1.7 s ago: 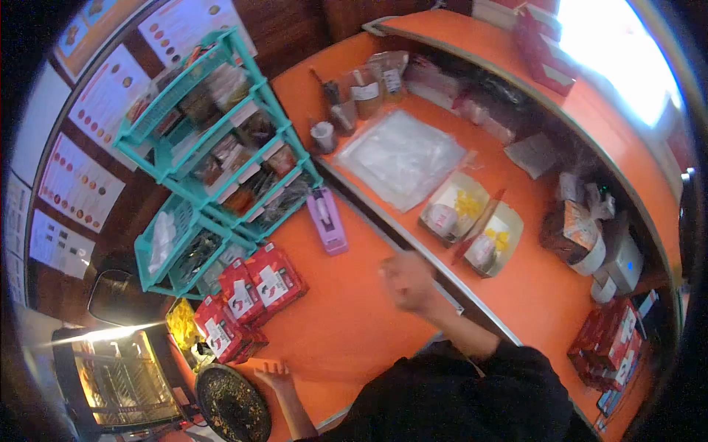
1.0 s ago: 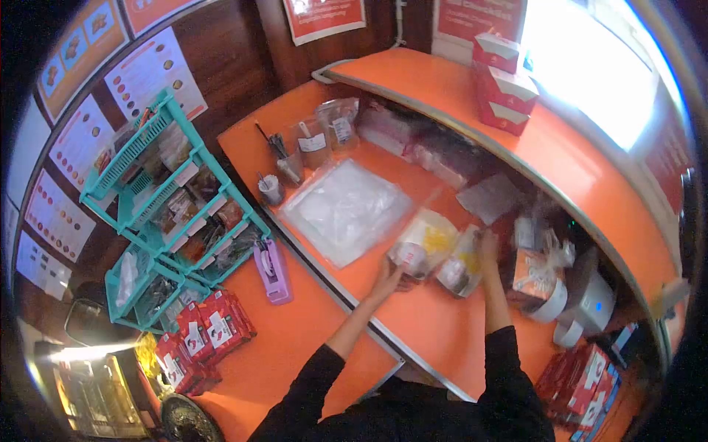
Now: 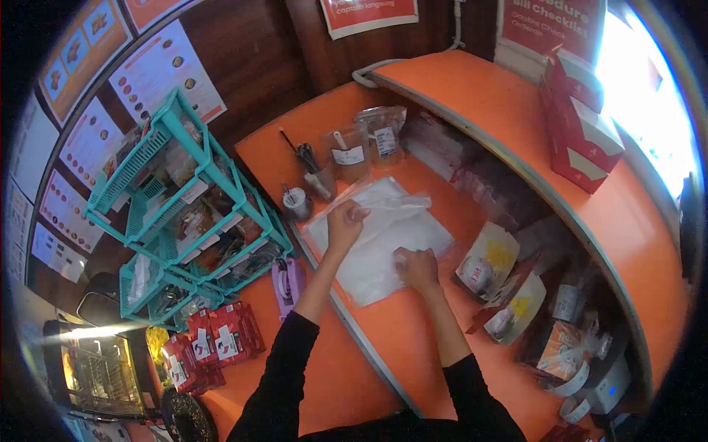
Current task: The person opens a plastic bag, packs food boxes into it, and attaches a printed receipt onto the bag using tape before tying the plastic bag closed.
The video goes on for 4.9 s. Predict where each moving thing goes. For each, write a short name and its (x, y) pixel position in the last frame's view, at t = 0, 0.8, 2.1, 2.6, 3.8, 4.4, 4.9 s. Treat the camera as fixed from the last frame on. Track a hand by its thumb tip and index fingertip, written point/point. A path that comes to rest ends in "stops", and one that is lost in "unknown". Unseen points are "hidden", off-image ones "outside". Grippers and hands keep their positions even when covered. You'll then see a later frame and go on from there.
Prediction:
clear plastic bag: (382, 227) (381, 224) (385, 235) (386, 238) (305, 377) (274, 429) (304, 418)
left hand: (367, 211)/(360, 214) (357, 197)/(355, 199) (378, 225)/(372, 227) (375, 233)/(368, 235) (264, 415)/(288, 390) outside (270, 436)/(276, 434)
right hand: (399, 266)/(401, 257) (406, 278)/(409, 270) (405, 271)/(410, 260) (407, 268)/(410, 254) (317, 367)/(315, 355) (299, 386)/(300, 387) (288, 429)/(295, 425)

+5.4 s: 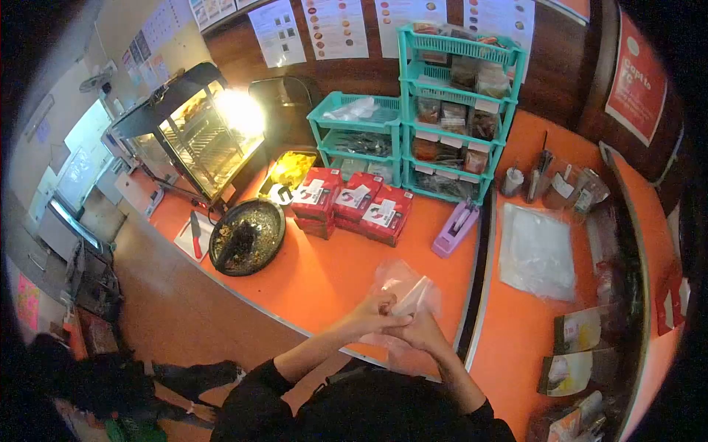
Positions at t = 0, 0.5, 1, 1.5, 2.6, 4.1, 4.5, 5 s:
clear plastic bag: (403, 309) (410, 281) (411, 270) (430, 285) (385, 310) (377, 315) stops
left hand: (407, 319)/(390, 316) (380, 291)/(378, 278) (363, 283)/(365, 270) (349, 285)/(346, 272) (321, 305)/(322, 272) (329, 309)/(338, 279) (340, 302)/(343, 279) (338, 316)/(343, 287)
right hand: (387, 328)/(389, 316) (462, 278)/(465, 272) (459, 264)/(463, 265) (500, 267)/(505, 265) (443, 299)/(437, 279) (416, 328)/(434, 304) (416, 325)/(428, 305) (374, 220)/(398, 200)

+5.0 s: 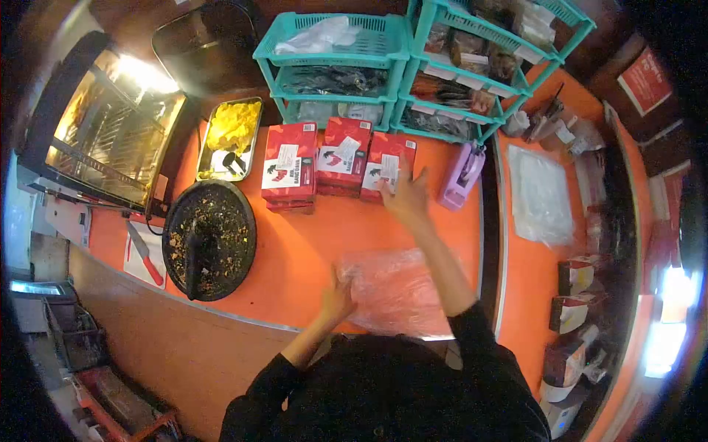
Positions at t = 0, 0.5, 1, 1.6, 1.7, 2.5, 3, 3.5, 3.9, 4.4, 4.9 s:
clear plastic bag: (393, 292) (395, 293) (413, 283) (402, 282) (404, 282) (396, 287) (405, 295) (406, 282) stops
red food box: (388, 164) (394, 170) (394, 305) (422, 285) (421, 284) (418, 294) (418, 294) (418, 294) (418, 294) (423, 285) (426, 285)
red food box: hidden hidden (384, 175) (384, 175) (384, 175) (378, 210) (378, 269) (373, 295) (379, 290) stops
left hand: (355, 303)/(350, 270) (353, 307)/(356, 281) (362, 307)/(362, 264) (358, 305)/(358, 258) (358, 307)/(360, 260) (360, 317)/(355, 286) (361, 315)/(355, 276) (357, 297)/(344, 262) (359, 299)/(352, 263) (369, 335)/(352, 280) (365, 329)/(352, 275)
right hand: (380, 189)/(408, 159) (374, 186)/(407, 147) (385, 317)/(403, 275) (405, 296)/(431, 265) (407, 295)/(430, 263) (399, 223)/(379, 188) (377, 295)/(381, 240) (363, 311)/(382, 282) (364, 306)/(386, 275) (393, 288)/(418, 270) (427, 278)/(449, 270)

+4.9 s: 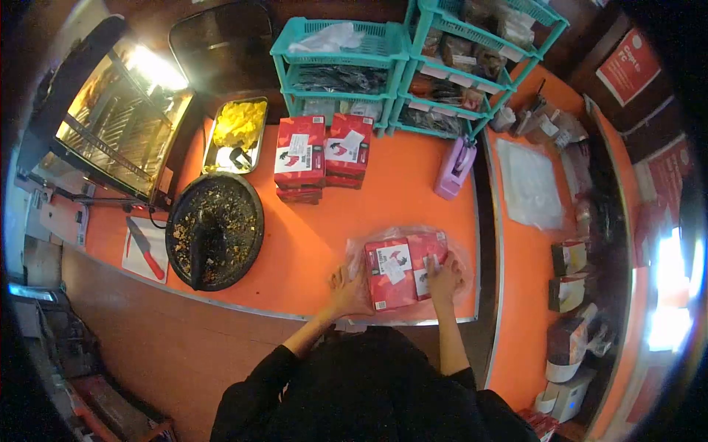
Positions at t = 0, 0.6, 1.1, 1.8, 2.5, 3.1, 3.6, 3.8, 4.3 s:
clear plastic bag: (405, 274) (387, 274) (394, 276) stops
red food box: (348, 144) (347, 140) (350, 142) (410, 260) (442, 259) stops
red food box: (300, 149) (300, 149) (299, 147) (326, 251) (396, 288) (399, 275) stops
red food box: hidden hidden hidden (345, 156) (345, 156) (345, 156) (345, 156) (345, 154) (370, 157)
left hand: (373, 312)/(359, 259) (364, 300)/(359, 261) (327, 160)/(279, 138) (341, 272)/(300, 222) (370, 284)/(420, 277) (374, 285)/(422, 270) (332, 184)/(296, 156) (318, 180)/(277, 148) (307, 194)/(292, 146)
right hand: (430, 259)/(450, 251) (334, 141)/(332, 123) (335, 141)/(331, 128) (401, 278)/(411, 222) (431, 265)/(447, 235) (430, 266)/(449, 239) (352, 177)/(353, 159) (333, 175)/(332, 154) (366, 175)/(382, 132)

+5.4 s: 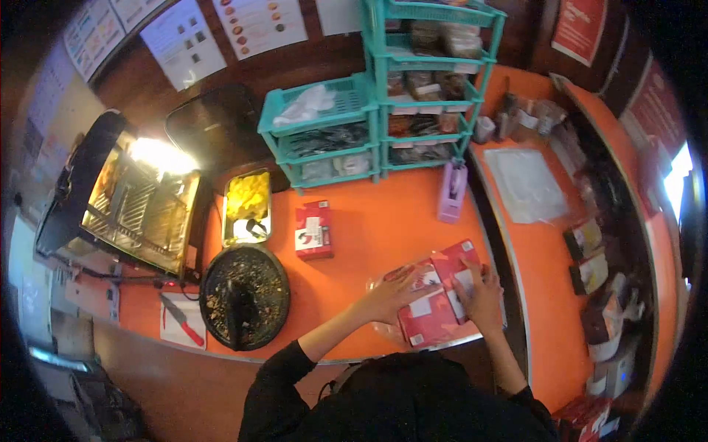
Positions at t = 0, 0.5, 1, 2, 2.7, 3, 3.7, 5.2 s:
red food box: (313, 230) (316, 223) (455, 244) (488, 296) (475, 283) (471, 273) stops
red food box: hidden hidden (599, 402) (599, 417) (600, 383) (546, 352) (426, 307) (425, 298)
left hand: (406, 320)/(440, 289) (331, 229)/(294, 215) (414, 271)/(441, 213) (447, 292)/(503, 274) (439, 280)/(489, 246) (427, 264)/(454, 226) (397, 283)/(392, 262) (572, 441)/(595, 413)
right hand: (456, 284)/(467, 260) (483, 254)/(491, 237) (526, 276)/(533, 265) (591, 407)/(603, 420) (589, 388)/(615, 373) (500, 371)/(549, 316) (437, 308)/(463, 283) outside

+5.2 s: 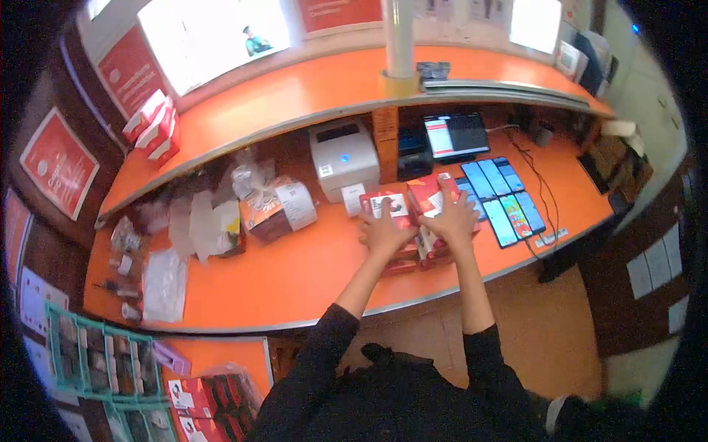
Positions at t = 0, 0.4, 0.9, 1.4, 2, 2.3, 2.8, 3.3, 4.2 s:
clear plastic bag: (238, 400) (238, 400) (238, 400) (238, 400) (238, 400) (238, 400) (257, 404) stops
red food box: (388, 217) (327, 248) (176, 439) (186, 438) (188, 436) (211, 431) stops
red food box: (437, 201) (371, 209) (168, 385) (172, 401) (173, 402) (192, 389) stops
left hand: (416, 231)/(380, 201) (351, 274)/(304, 243) (188, 424)/(159, 436) (189, 437)/outside (192, 438)/outside outside (271, 439)/(268, 441) (271, 439)/(271, 440) (270, 434)/(272, 436)
right hand: (421, 222)/(444, 178) (373, 234)/(382, 177) (178, 402)/(146, 364) (170, 415)/(153, 393) (169, 408)/(154, 392) (193, 356)/(191, 354) (231, 366)/(224, 365) (234, 365)/(233, 363) (239, 376)/(235, 369)

